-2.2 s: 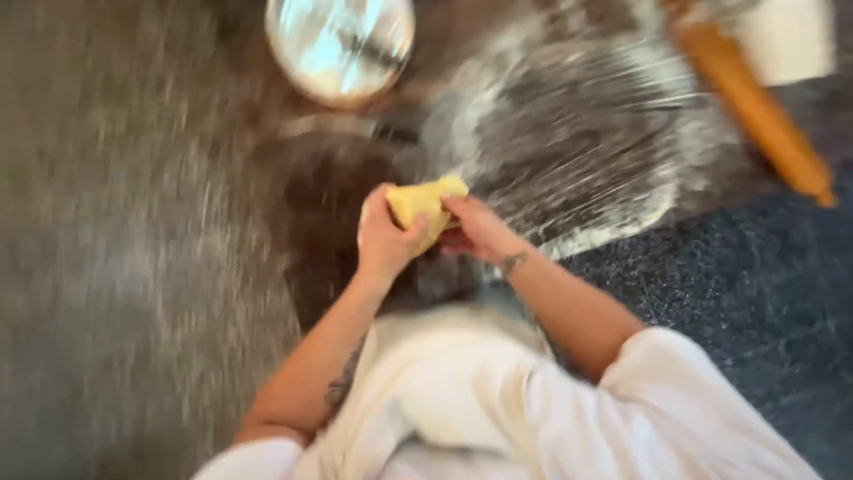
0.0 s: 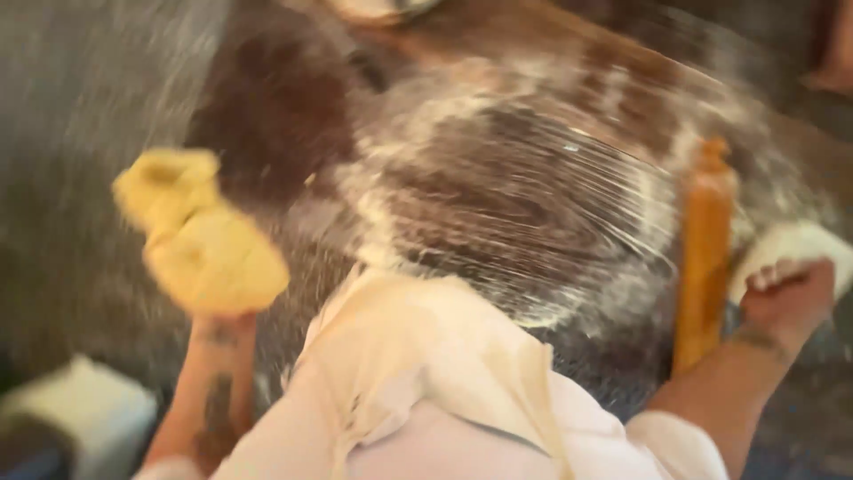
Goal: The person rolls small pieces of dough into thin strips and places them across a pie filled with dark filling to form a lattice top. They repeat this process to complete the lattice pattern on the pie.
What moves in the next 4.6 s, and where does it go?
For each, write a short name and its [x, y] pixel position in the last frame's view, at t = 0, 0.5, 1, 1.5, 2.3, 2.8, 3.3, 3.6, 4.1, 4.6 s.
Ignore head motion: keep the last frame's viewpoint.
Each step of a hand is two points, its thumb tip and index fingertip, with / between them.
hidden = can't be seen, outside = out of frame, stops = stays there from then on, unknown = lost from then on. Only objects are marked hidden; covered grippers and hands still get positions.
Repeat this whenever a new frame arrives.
large lump of yellow dough: [203, 240] [241, 200] [312, 97] [295, 137] hidden hidden hidden [283, 139] [283, 139] [291, 118]
white plastic flour tub: [796, 256] [796, 256] [796, 256] [796, 256] [785, 283] [845, 366] stops
pie with dark filling: hidden hidden hidden outside outside outside outside outside [541, 192] [498, 164]
left hand: [196, 273]/[220, 243] [145, 166]/[198, 147] [274, 119]/[262, 79] [258, 111]/[269, 86] [700, 239]/[713, 233] outside outside outside [516, 178]/[497, 163] [324, 174]/[292, 103]
right hand: [810, 253]/[798, 263] [295, 174]/[305, 156] [288, 144]/[293, 102] [282, 137]/[281, 94] [789, 333]/[777, 337] outside unknown

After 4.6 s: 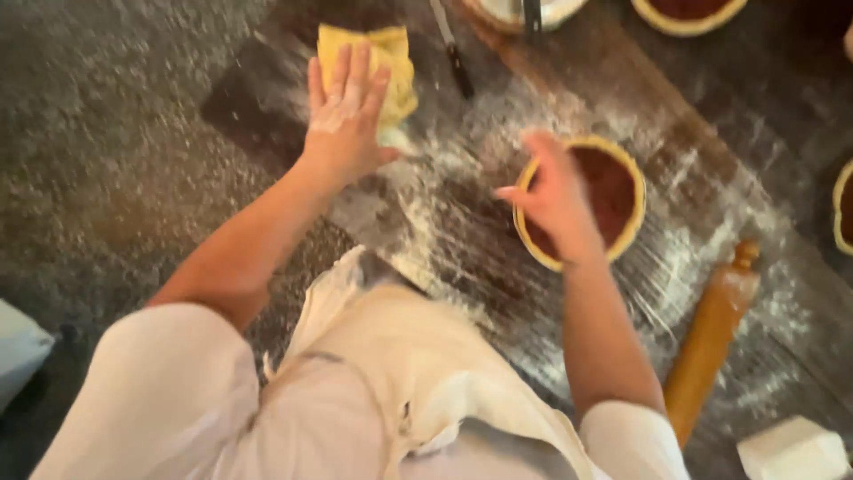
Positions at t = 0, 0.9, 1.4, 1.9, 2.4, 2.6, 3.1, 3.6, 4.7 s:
large lump of yellow dough: [371, 73] [362, 78] [330, 67] [351, 59] [347, 73] stops
small dough piece / dough rope: hidden [424, 128] [436, 127] [451, 126] [443, 97] [455, 123] [482, 179] hidden [476, 210]
left hand: [401, 154]/[394, 63] [349, 112]/[360, 42] [426, 113]/[423, 101] [388, 105]/[390, 68] [450, 46]/[522, 58] [463, 72]/[529, 93] [492, 93]/[529, 140] [521, 224]/[492, 245] [495, 215]/[495, 164]
right hand: [506, 180]/[528, 125] [415, 118]/[429, 112] [447, 90]/[414, 87] [478, 97]/[449, 108] [396, 121]/[516, 12] [344, 166]/[490, 31] [452, 169]/[588, 115] [672, 364]/[739, 347] [604, 312]/[594, 306]

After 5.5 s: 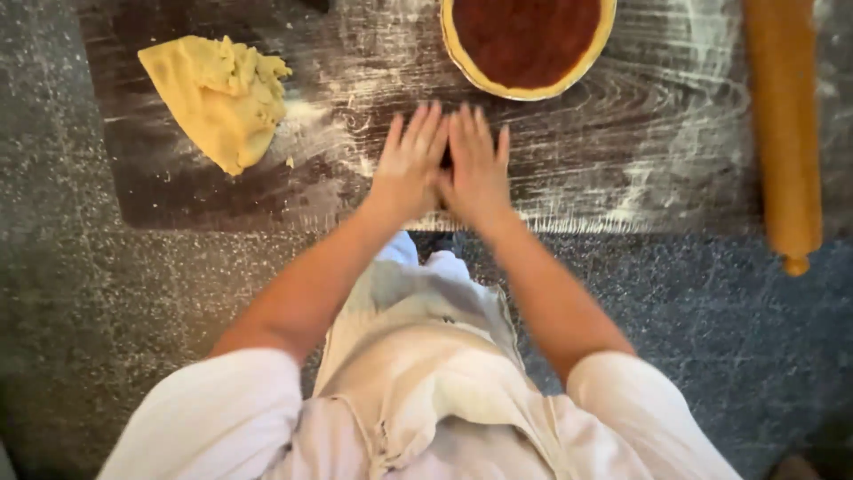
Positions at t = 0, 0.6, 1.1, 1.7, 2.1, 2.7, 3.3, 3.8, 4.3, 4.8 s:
small dough piece / dough rope: [445, 160] [459, 183] [473, 167] [465, 176] [481, 170] [471, 164] [485, 167] [501, 144] [478, 180] [486, 155]
left hand: [442, 167]/[450, 119] [448, 233]/[449, 178] [480, 235]/[471, 169] [487, 221]/[472, 156] [491, 194]/[472, 136] [487, 194]/[471, 136] [466, 185]/[443, 127] [446, 105]/[397, 54] [512, 243]/[494, 183] [505, 194]/[489, 140]
right hand: [425, 175]/[453, 118] [447, 233]/[462, 179] [462, 222]/[480, 168] [453, 201]/[463, 153] [476, 192]/[499, 144] [458, 183]/[475, 138] [507, 178]/[552, 137] [580, 112]/[641, 87] [476, 232]/[499, 182] [493, 195]/[503, 136]

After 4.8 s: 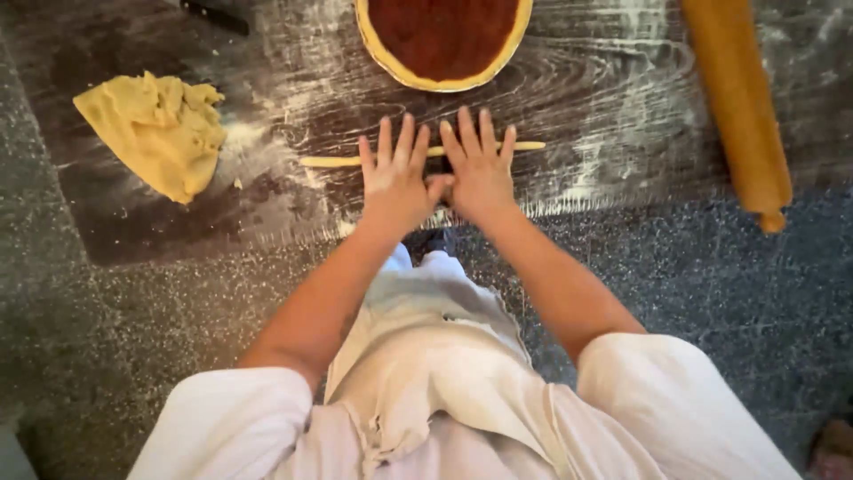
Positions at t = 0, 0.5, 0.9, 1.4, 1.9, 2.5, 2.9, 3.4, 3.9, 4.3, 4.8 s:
small dough piece / dough rope: [429, 152] [431, 144] [431, 131] [418, 181] [415, 172] [420, 143] [420, 147] [411, 173] [418, 165] [418, 170] [436, 170]
left hand: [451, 188]/[427, 136] [427, 166]/[395, 116] [397, 127]/[354, 81] [467, 243]/[443, 183] [465, 224]/[439, 168] [435, 152]/[392, 99] [403, 150]/[363, 100] [451, 237]/[432, 173] [520, 201]/[500, 152] [495, 204]/[461, 154] [462, 209]/[431, 158]
right hand: [445, 191]/[444, 131] [472, 171]/[502, 115] [502, 130]/[536, 76] [456, 240]/[468, 190] [448, 229]/[460, 174] [501, 160]/[530, 101] [537, 144]/[569, 93] [504, 226]/[529, 172] [504, 204]/[510, 149] [532, 204]/[552, 149] [579, 165]/[588, 140]

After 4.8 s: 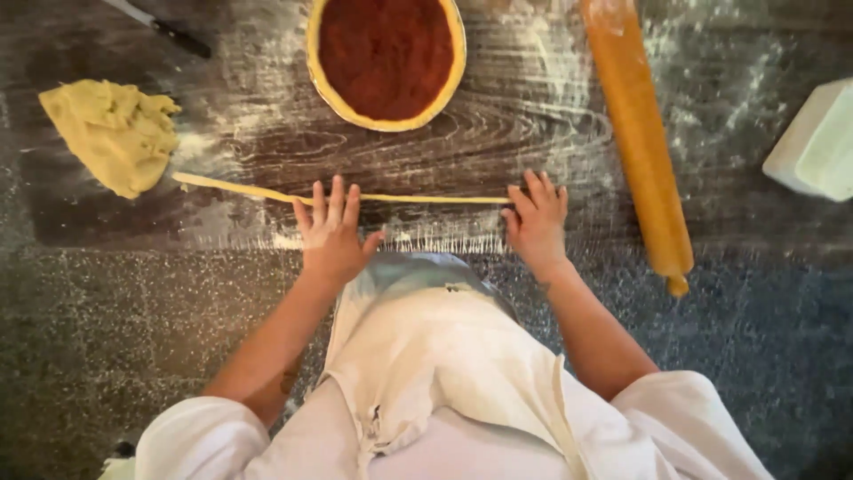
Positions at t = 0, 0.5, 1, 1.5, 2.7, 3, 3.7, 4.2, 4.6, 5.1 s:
small dough piece / dough rope: [365, 197] [375, 159] [311, 51] [296, 50] [383, 174] [384, 177] [375, 209] [373, 198] [387, 207] [381, 186]
thin dough strip: hidden hidden hidden [414, 48] hidden hidden [382, 58] stops
left hand: [384, 236]/[360, 186] [378, 172]/[387, 157] [314, 55]/[315, 53] [293, 54]/[300, 53] [417, 217]/[401, 171] [431, 208]/[409, 157] [435, 243]/[419, 193] [446, 261]/[433, 209] [442, 248]/[432, 198] [399, 187]/[401, 176]
right hand: [503, 209]/[511, 188] [474, 108]/[467, 104] [432, 54]/[436, 50] [339, 51]/[340, 51] [417, 216]/[429, 170] [407, 203]/[418, 154] [430, 239]/[441, 188] [437, 260]/[451, 204] [464, 232]/[491, 185] [522, 170]/[522, 171]

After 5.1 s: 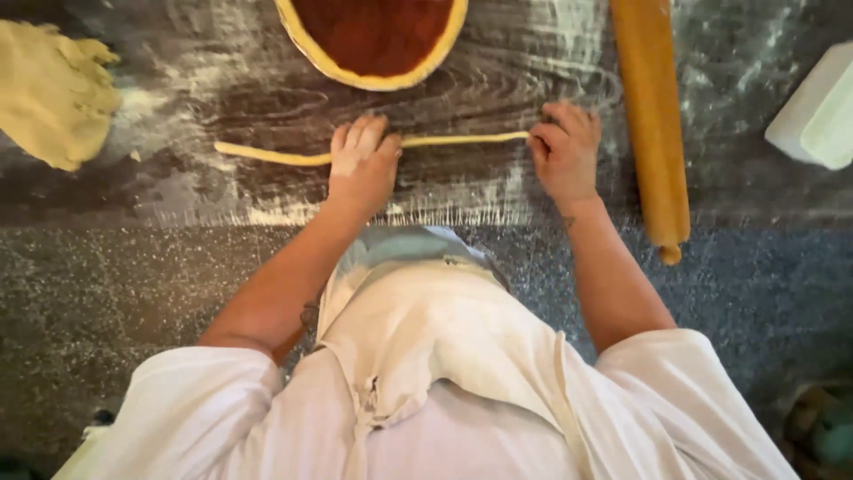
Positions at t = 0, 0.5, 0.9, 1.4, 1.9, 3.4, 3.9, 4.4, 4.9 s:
small dough piece / dough rope: [373, 147] outside outside [222, 93] [309, 114] [404, 163] [394, 145] [368, 51] outside
left hand: [394, 148]/[396, 135] outside outside outside [390, 120]/[392, 73] [439, 222]/[424, 164] [435, 164]/[431, 130] [356, 61]/[362, 52] outside
right hand: [531, 131]/[532, 133] outside outside outside [405, 117]/[399, 112] [445, 211]/[466, 153] [492, 145]/[500, 132] [467, 23]/[468, 9] outside

